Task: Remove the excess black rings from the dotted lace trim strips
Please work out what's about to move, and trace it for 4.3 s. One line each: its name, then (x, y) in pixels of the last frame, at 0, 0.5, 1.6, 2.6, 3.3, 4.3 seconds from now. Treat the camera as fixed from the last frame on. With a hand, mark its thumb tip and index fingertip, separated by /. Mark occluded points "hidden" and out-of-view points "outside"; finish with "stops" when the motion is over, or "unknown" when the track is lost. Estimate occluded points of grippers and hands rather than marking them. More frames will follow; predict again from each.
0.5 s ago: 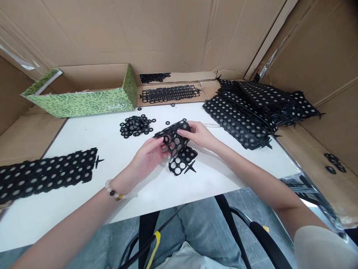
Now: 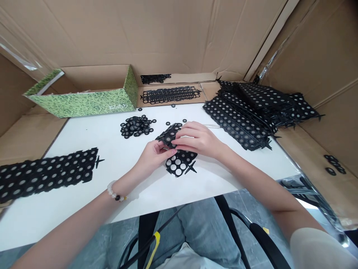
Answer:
small black ring: hidden hidden (196, 112) (188, 119) stops
left hand: (179, 151)/(178, 144) (181, 157)/(180, 157) (174, 150)/(173, 159) (173, 144)/(170, 151) (171, 144)/(175, 150) (173, 147)/(174, 148)
right hand: (177, 148)/(173, 145) (190, 116)/(188, 122) (196, 111)/(192, 116) (173, 145)/(171, 143) (174, 135)/(172, 139) (173, 143)/(171, 144)

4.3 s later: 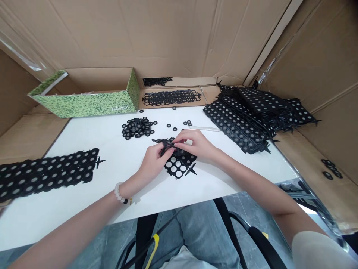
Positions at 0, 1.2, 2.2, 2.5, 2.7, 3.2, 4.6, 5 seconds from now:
small black ring: hidden hidden hidden (178, 137) (190, 121) hidden hidden hidden
right hand: (174, 145)/(172, 146) (186, 123)/(183, 129) (174, 149)/(172, 147) (177, 136)/(175, 138) (189, 121)/(185, 123) (177, 139)/(175, 137) (182, 126)/(180, 131) (182, 134)/(178, 129)

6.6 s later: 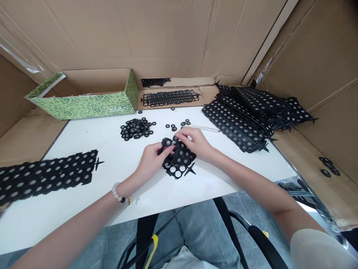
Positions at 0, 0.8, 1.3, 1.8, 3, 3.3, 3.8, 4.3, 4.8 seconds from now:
black perforated ring strip: (178, 156) (178, 160) (176, 154) (175, 154) (171, 153) (173, 155) (175, 155) (174, 154) (174, 152)
left hand: (174, 147)/(173, 153) (174, 150)/(174, 155) (169, 140)/(169, 140) (173, 145)/(170, 143) (166, 140)/(164, 139) (171, 144)/(168, 143) (174, 146)/(171, 142) (174, 149)/(172, 141) (174, 149)/(168, 139)
right hand: (175, 136)/(173, 142) (169, 150)/(168, 147) (187, 126)/(185, 119) (174, 138)/(172, 133) (185, 129)/(181, 127) (172, 143)/(169, 139) (178, 129)/(178, 135) (189, 125)/(188, 128) (173, 140)/(173, 139)

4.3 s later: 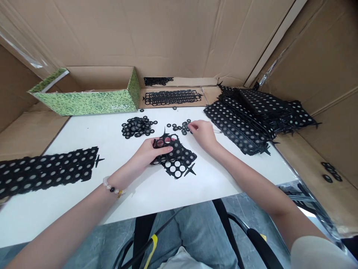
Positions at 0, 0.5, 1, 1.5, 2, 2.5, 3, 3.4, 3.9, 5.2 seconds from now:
black perforated ring strip: (175, 154) (175, 151) (175, 156) (173, 149) (172, 149) (176, 155) (171, 148) (171, 149) (176, 153) (170, 147)
left hand: (175, 149)/(173, 141) (175, 148)/(169, 138) (176, 151)/(173, 150) (173, 145)/(170, 145) (173, 143)/(167, 140) (177, 151)/(172, 146) (173, 147)/(166, 138) (174, 148)/(169, 144) (176, 152)/(173, 149) (168, 140)/(167, 137)
right hand: (191, 125)/(189, 128) (174, 140)/(174, 139) (172, 146)/(172, 145) (190, 126)/(187, 123) (176, 139)/(174, 131) (177, 134)/(179, 137) (187, 128)/(186, 123) (172, 147)/(170, 142) (195, 117)/(189, 121) (198, 116)/(195, 117)

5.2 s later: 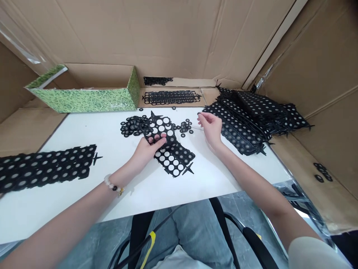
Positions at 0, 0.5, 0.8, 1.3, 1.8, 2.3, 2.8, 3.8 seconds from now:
black perforated ring strip: (168, 146) (169, 145) (170, 145) (173, 155) (176, 153) (170, 150) (169, 147) (172, 151)
left hand: (167, 139)/(166, 136) (170, 140)/(166, 136) (172, 145)/(160, 141) (176, 152)/(171, 151) (179, 156)/(174, 155) (169, 140)/(165, 138) (174, 148)/(169, 145) (172, 144)/(165, 140)
right hand: (196, 116)/(193, 117) (173, 138)/(174, 138) (176, 135)/(174, 128) (174, 152)/(171, 148) (188, 124)/(187, 125) (174, 140)/(174, 129) (190, 118)/(187, 123) (174, 137)/(176, 124)

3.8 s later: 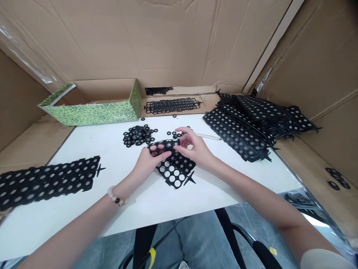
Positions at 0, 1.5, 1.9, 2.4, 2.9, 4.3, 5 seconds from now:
left hand: (173, 153)/(167, 149) (170, 148)/(169, 145) (175, 155)/(173, 150) (171, 151)/(167, 140) (175, 156)/(171, 153) (174, 154)/(171, 147) (174, 154)/(171, 148)
right hand: (175, 146)/(177, 133) (174, 149)/(171, 144) (176, 146)/(175, 150) (190, 130)/(187, 132) (170, 156)/(169, 153) (179, 136)/(179, 141) (189, 126)/(186, 135)

